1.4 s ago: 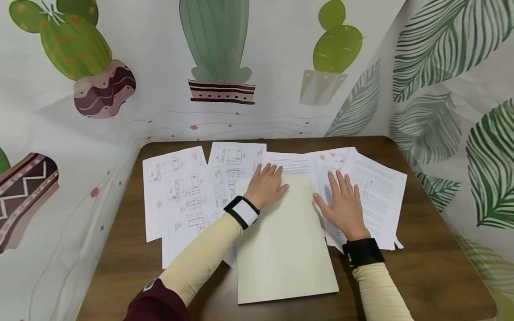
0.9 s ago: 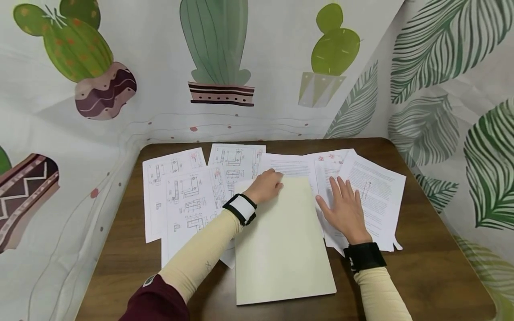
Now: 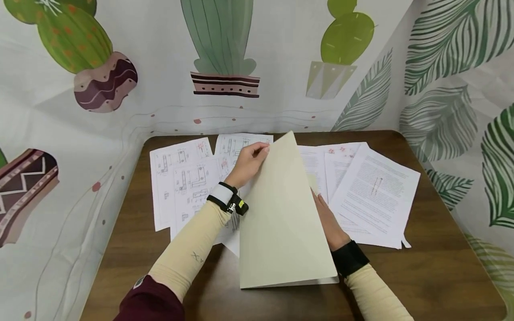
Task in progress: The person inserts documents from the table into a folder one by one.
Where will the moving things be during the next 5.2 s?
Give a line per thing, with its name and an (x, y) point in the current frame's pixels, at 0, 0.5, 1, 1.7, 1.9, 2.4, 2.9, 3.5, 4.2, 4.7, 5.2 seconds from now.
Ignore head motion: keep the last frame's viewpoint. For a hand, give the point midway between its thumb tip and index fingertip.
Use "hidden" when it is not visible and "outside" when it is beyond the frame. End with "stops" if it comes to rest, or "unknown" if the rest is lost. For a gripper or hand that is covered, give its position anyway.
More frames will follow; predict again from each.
cream clip folder: (283, 218) (267, 225) (244, 225) stops
left hand: (267, 149) (236, 141) (193, 138) (176, 184) (192, 203) (239, 218) (240, 220) (240, 219) (243, 215) stops
right hand: (296, 201) (285, 210) (284, 209) (285, 208) (285, 208) (285, 209) (285, 210) (286, 208) (286, 214) (275, 216) (260, 213)

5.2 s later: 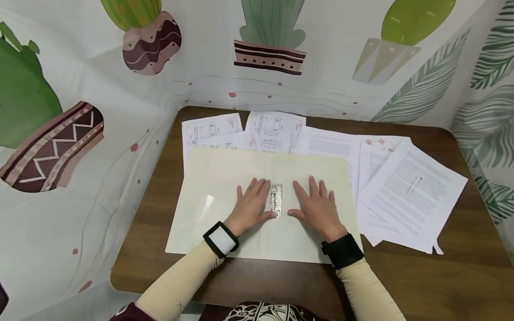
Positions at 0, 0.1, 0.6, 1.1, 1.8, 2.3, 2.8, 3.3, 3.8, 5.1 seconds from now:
left hand: (269, 197) (269, 197) (269, 193) (271, 178) (269, 172) (265, 200) (262, 208) (263, 210) (267, 210) unknown

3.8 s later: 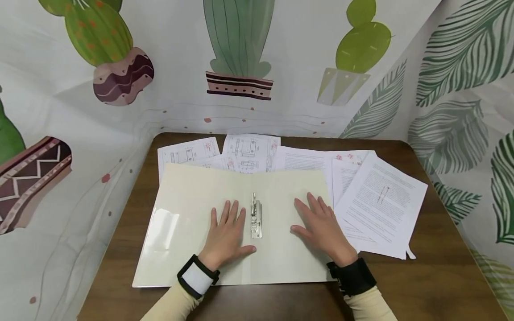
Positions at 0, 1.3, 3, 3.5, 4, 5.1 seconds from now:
text sheet with red marks: (381, 201) (380, 200) hidden hidden (312, 210) (294, 222)
right hand: (291, 214) (407, 193) unknown

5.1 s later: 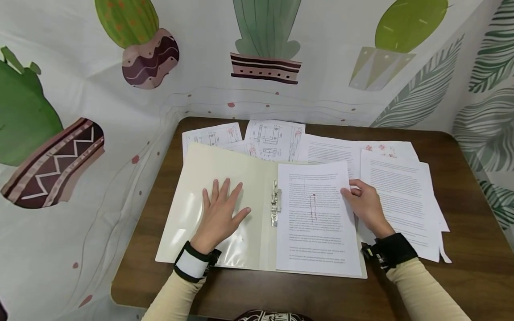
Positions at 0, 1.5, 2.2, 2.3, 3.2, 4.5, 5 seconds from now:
right hand: (339, 186) (344, 189) (355, 189) (358, 189) (349, 185) (323, 198) unknown

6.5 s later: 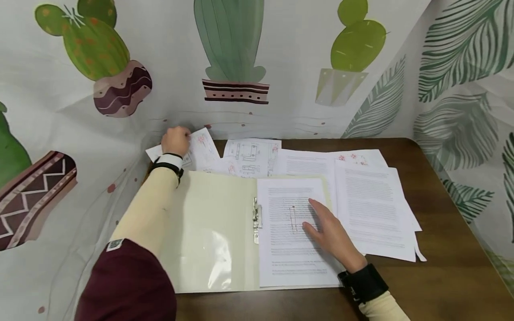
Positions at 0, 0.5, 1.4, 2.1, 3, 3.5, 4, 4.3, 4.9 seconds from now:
technical drawing sheet: (189, 155) (185, 142) (203, 106) (259, 145) (284, 160) (308, 178) (308, 201) (306, 211) (297, 219)
left hand: (185, 135) (175, 104) (186, 60) (256, 85) (280, 93) (250, 102) (238, 134) (235, 158) (226, 178)
right hand: (303, 212) (304, 211) (307, 209) (319, 162) (318, 160) (335, 178) (335, 196) (331, 206) (323, 215)

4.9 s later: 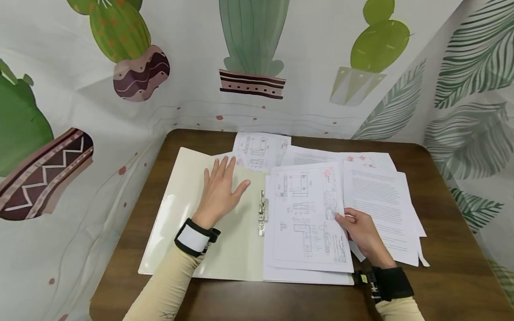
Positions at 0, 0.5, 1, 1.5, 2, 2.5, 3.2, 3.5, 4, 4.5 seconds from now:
technical drawing sheet: (307, 215) (304, 220) (303, 222) stops
right hand: (331, 214) (328, 217) (326, 219) (326, 219) (327, 218) (328, 217) (327, 219) (330, 216) (358, 197) (388, 193)

